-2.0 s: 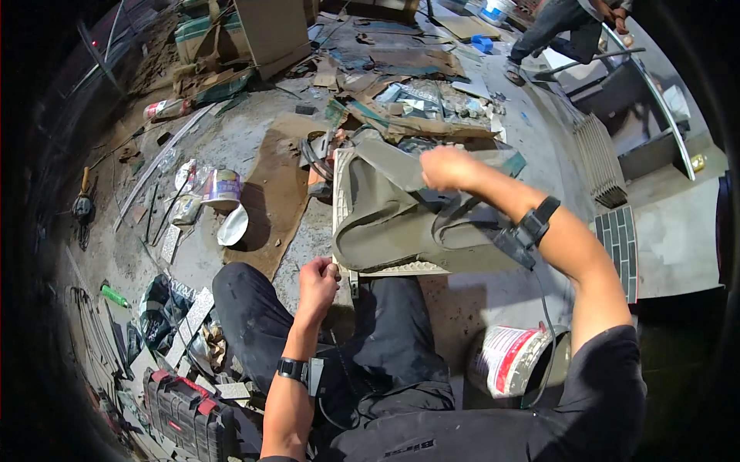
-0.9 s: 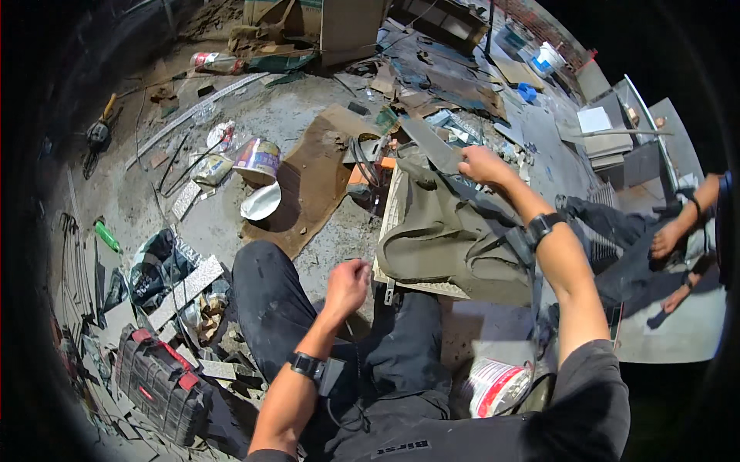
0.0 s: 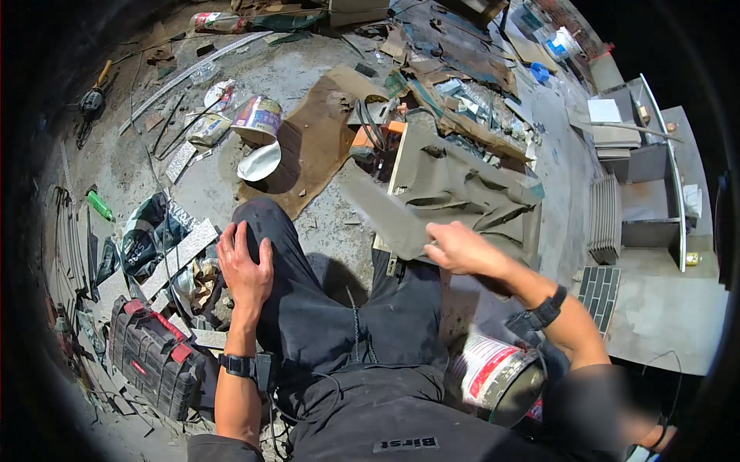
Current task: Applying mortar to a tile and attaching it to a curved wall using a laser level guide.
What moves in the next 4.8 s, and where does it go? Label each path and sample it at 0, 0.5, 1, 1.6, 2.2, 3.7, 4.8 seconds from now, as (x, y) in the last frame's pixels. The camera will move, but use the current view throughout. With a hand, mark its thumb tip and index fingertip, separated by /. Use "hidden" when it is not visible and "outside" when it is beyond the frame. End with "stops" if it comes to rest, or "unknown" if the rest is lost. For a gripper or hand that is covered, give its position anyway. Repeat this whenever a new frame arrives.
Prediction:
mortar trowel with wooden handle: (391, 219) (435, 238) (414, 296) (414, 270) (451, 263) (412, 164) (500, 281)
left hand: (264, 243)/(242, 224) (252, 240)/(235, 223) (245, 238)/(231, 219) (250, 237)/(237, 217) (254, 236)/(238, 217) (245, 249)/(223, 234) (270, 214)/(255, 199)
right hand: (428, 248)/(434, 239) (444, 274)/(453, 273) (427, 328)/(433, 332) (424, 316)/(429, 319) (486, 297)/(492, 298) (454, 169)/(457, 161) (491, 308)/(489, 320)

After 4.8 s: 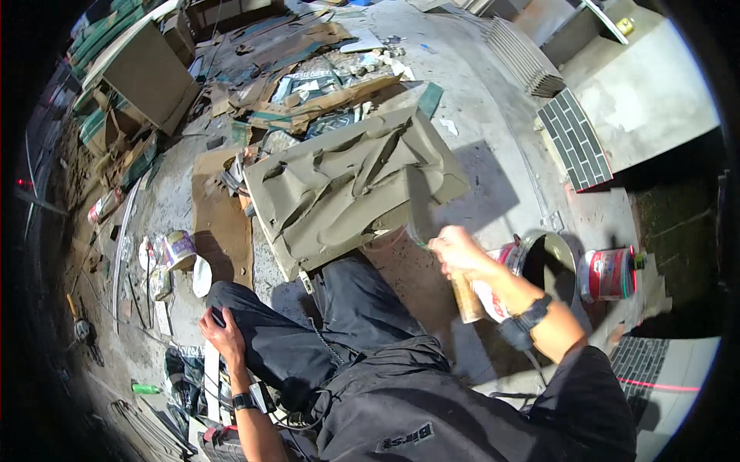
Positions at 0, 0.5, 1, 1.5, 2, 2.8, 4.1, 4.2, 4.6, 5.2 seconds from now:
mortar trowel with wooden handle: (420, 215) (420, 164) (316, 216) (321, 209) (330, 213) (318, 225) (403, 271) (399, 267) (385, 232) (473, 208)
left hand: (224, 310)/(210, 308) (228, 307)/(211, 305) (231, 307)/(213, 305) (227, 314)/(211, 314) (226, 319)/(211, 319) (225, 316)/(209, 317) (215, 327)/(204, 324) (215, 326)/(205, 324) (212, 321)/(200, 319) (216, 307)/(203, 305)
right hand: (432, 244)/(439, 255) (449, 191)/(453, 186) (341, 239)/(352, 242) (355, 230)/(366, 233) (371, 211)/(375, 201) (359, 232)/(366, 223) (423, 299)/(429, 298) (420, 296)/(427, 297) (408, 270)/(411, 267) (485, 244)/(491, 242)

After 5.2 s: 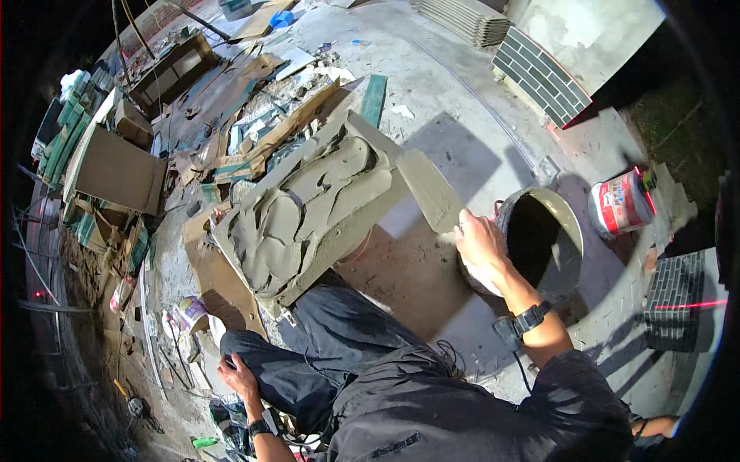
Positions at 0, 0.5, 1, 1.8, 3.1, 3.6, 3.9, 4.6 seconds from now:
mortar trowel with wooden handle: (432, 194) (418, 212) (419, 205) (357, 163) (424, 189) (313, 298) (306, 298) (288, 283)
right hand: (458, 227)/(464, 222) (429, 245)/(438, 245) (434, 241)/(442, 241) (395, 173)/(398, 168) (460, 209)/(463, 199) (346, 315)/(358, 314) (346, 300)/(354, 289) (326, 268)/(327, 264)

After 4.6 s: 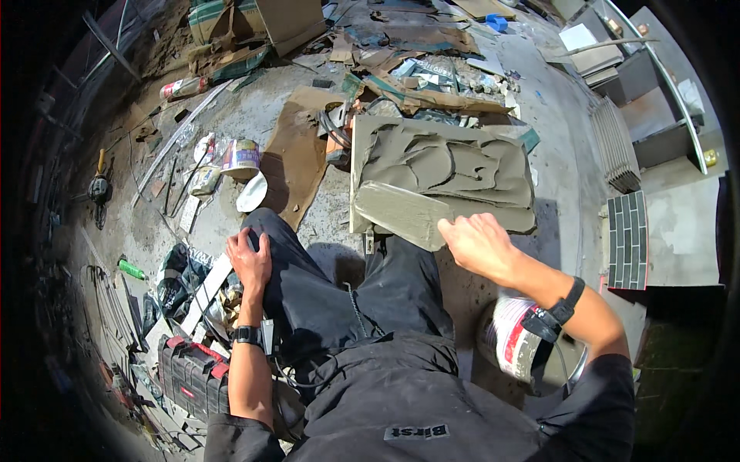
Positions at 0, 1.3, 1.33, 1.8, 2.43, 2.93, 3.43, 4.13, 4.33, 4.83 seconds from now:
mortar trowel with wooden handle: (409, 217) (488, 167) (491, 168) (487, 188) (515, 167) (504, 126) (440, 117) (523, 204) (535, 191) (483, 223)
left hand: (263, 236)/(247, 230) (259, 241)/(246, 234) (259, 241)/(245, 234) (257, 240)/(243, 233) (254, 240)/(240, 234) (241, 262)/(227, 255) (245, 258)/(232, 253) (253, 239)/(240, 234) (252, 236)/(239, 231) (252, 230)/(239, 225)
right hand: (456, 235)/(458, 233) (516, 192)/(516, 188) (519, 193)/(519, 189) (492, 205)/(498, 212) (537, 188)/(540, 187) (521, 147)/(521, 144) (467, 133)/(466, 129) (549, 227)/(551, 225) (554, 217)/(555, 214) (502, 258)/(504, 261)

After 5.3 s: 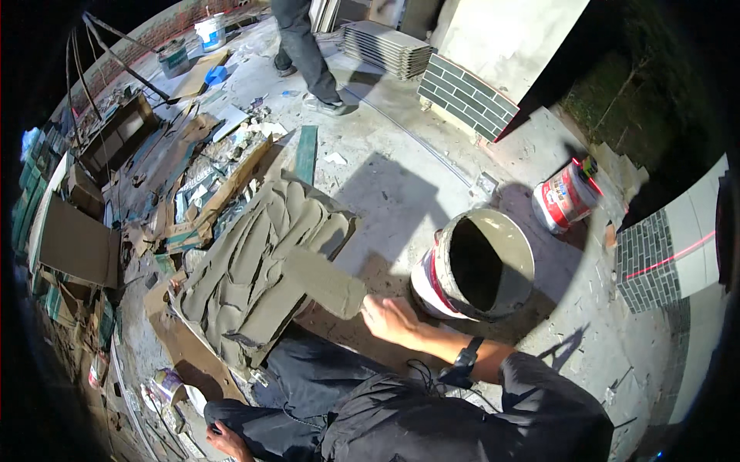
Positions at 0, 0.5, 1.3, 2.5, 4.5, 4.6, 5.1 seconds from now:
mortar trowel with wooden handle: (328, 285) (294, 317) (357, 269) (295, 268) (240, 271) (243, 265) (287, 292)
right hand: (368, 317)/(370, 309) (340, 331)/(340, 323) (383, 301)/(388, 296) (338, 273)/(337, 267) (279, 271)/(280, 265) (281, 267)/(280, 261) (327, 285)/(325, 278)

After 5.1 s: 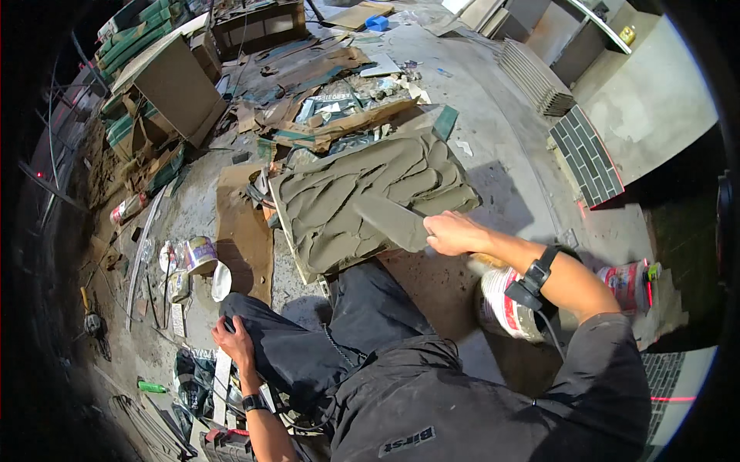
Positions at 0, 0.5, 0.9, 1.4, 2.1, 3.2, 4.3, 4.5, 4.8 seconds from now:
mortar trowel with wooden handle: (397, 224) (439, 219) (456, 232) (435, 253) (444, 206) (488, 239) (578, 297) (560, 328) (556, 338)
left hand: (234, 318)/(223, 318) (235, 319)/(223, 319) (234, 316)/(222, 315) (231, 310)/(219, 309) (230, 305)/(219, 305) (230, 309)/(218, 308) (233, 304)/(222, 305) stops
right hand: (437, 236)/(437, 231) (472, 233)/(477, 230) (474, 267)/(481, 263) (450, 293)/(456, 295) (448, 244)/(454, 249) (484, 267)/(490, 272) (590, 337)/(596, 334) (577, 358)/(581, 354) (556, 361)/(559, 363)

